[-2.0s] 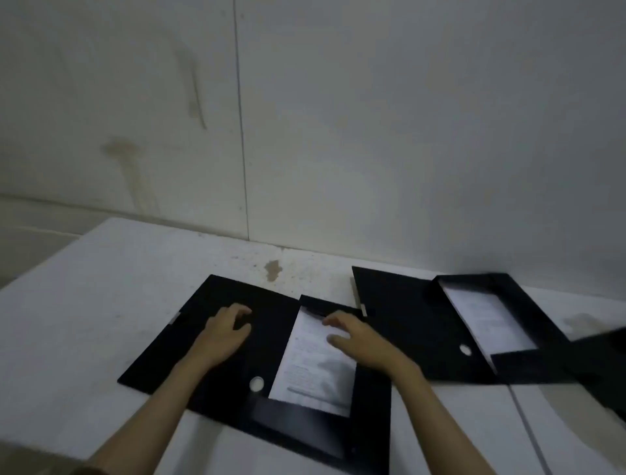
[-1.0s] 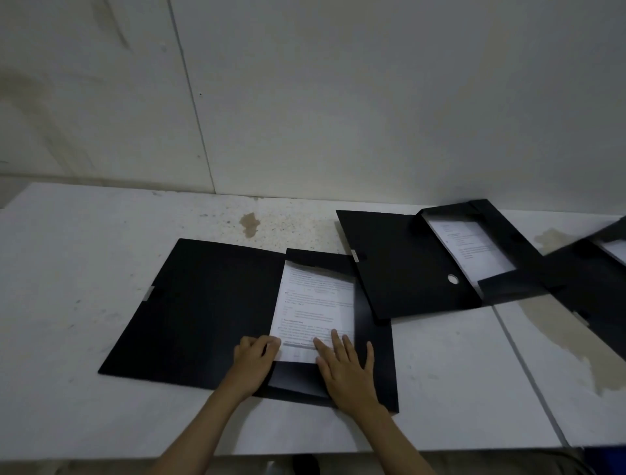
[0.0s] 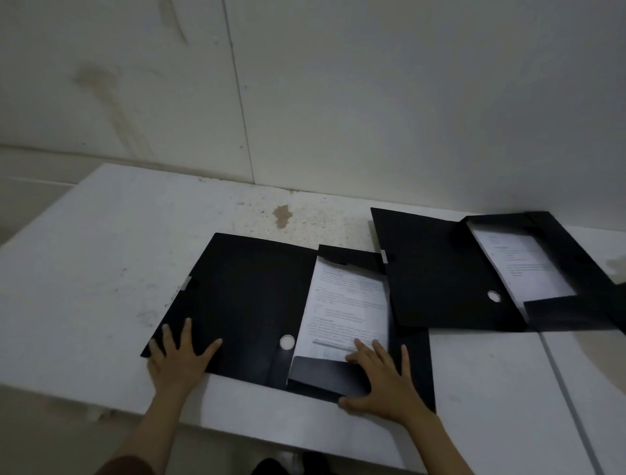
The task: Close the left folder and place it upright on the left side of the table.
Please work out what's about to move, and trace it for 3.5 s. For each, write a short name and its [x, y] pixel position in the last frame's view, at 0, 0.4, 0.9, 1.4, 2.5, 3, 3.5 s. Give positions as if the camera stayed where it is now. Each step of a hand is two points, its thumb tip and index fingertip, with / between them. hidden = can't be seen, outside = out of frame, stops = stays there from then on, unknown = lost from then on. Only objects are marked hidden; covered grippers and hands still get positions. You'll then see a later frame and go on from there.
black box folder: [298, 318] [297, 322] [311, 313] [374, 325] [268, 328] [243, 322] [152, 277]
left hand: [220, 340]/[182, 318] [202, 343]/[143, 338] [208, 282]/[208, 281] [359, 386]/[349, 316] [231, 350]/[201, 330] [202, 333]/[178, 327] [82, 284]/[67, 280]
right hand: [340, 402]/[345, 354] [300, 399]/[295, 340] [294, 395]/[299, 348] [457, 306]/[420, 297] [318, 355]/[327, 317] [281, 313]/[300, 303] [189, 251]/[200, 251]

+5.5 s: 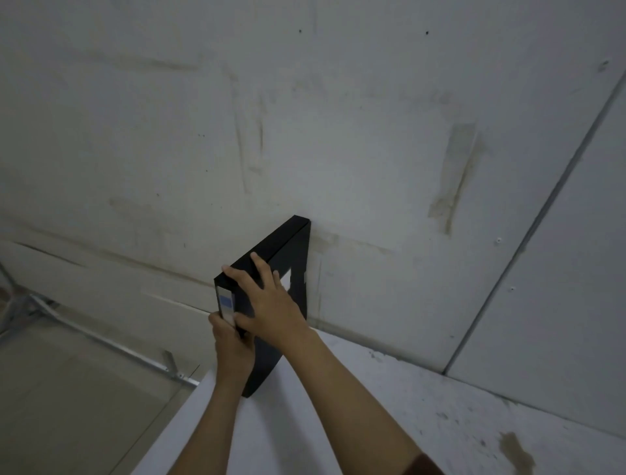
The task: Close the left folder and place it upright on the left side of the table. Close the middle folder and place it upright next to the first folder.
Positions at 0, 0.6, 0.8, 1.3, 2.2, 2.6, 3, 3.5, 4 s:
left hand: [244, 332]/[227, 316] [286, 435]/[283, 440] outside outside outside outside outside outside outside
right hand: [237, 315]/[225, 268] [367, 447]/[366, 405] outside outside outside outside outside outside outside

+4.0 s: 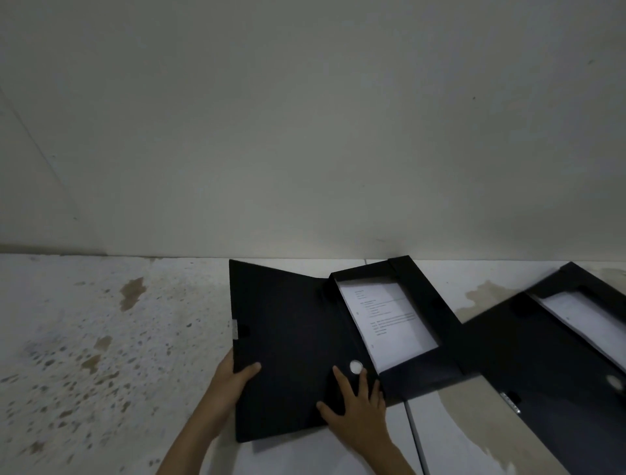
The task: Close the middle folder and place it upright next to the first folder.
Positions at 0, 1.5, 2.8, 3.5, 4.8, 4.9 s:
black box folder: [342, 343] [301, 369] outside outside outside outside
left hand: [258, 364]/[252, 346] [266, 401]/[261, 367] outside outside outside outside
right hand: [305, 404]/[331, 363] [336, 395]/[356, 382] outside outside outside outside

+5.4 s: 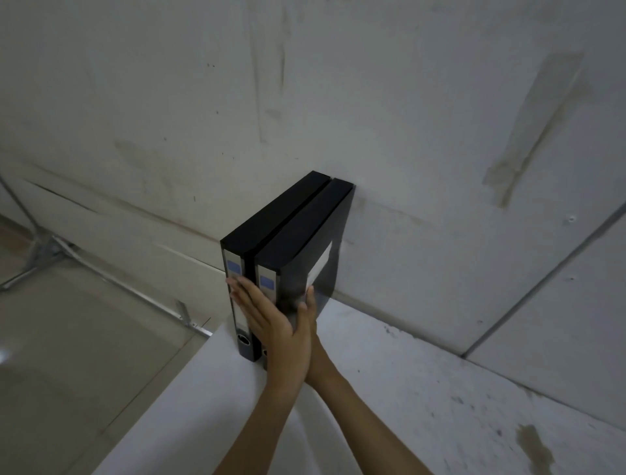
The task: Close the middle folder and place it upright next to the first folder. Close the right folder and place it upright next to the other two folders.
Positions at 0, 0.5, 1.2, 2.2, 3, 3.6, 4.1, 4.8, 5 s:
black box folder: [305, 269] [308, 279] [360, 399] hidden hidden hidden hidden hidden hidden
left hand: [305, 295]/[239, 280] [289, 315]/[228, 280] outside outside outside outside outside unknown
right hand: [263, 328]/[309, 284] [290, 339]/[319, 296] outside unknown

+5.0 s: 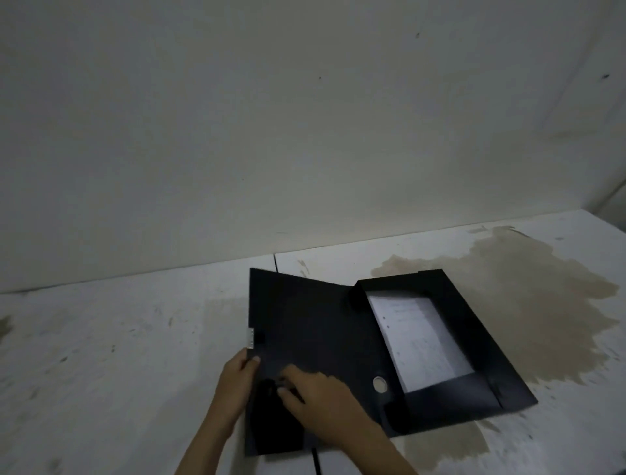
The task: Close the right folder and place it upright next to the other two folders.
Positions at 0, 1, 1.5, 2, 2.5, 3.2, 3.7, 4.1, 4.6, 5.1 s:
black box folder: [379, 355] [366, 349] [379, 354] [369, 358] [366, 360] [347, 356] [213, 356] [84, 370] outside outside
left hand: [253, 356]/[267, 356] [315, 386]/[315, 361] [319, 410]/[309, 371] [319, 409]/[309, 370] [314, 440]/[306, 383] [293, 391]/[282, 371] [112, 405]/[123, 373] outside outside outside
right hand: [286, 389]/[286, 372] [608, 167]/[587, 169] [501, 354]/[457, 351] [432, 391]/[440, 369] [419, 389]/[444, 367] [399, 409]/[413, 383] [270, 388]/[268, 368] [153, 409]/[161, 371] [33, 417]/[46, 359] outside

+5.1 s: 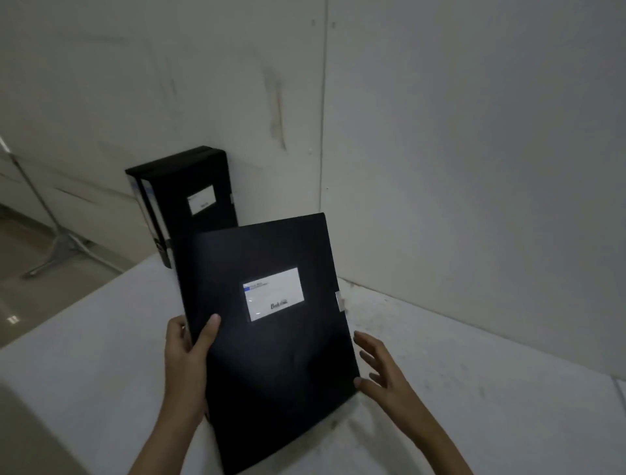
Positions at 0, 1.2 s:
black box folder: [269, 328] [189, 203]
left hand: [215, 317]/[208, 320] [181, 226]/[148, 217]
right hand: [346, 375]/[351, 333] [175, 210]/[162, 188]

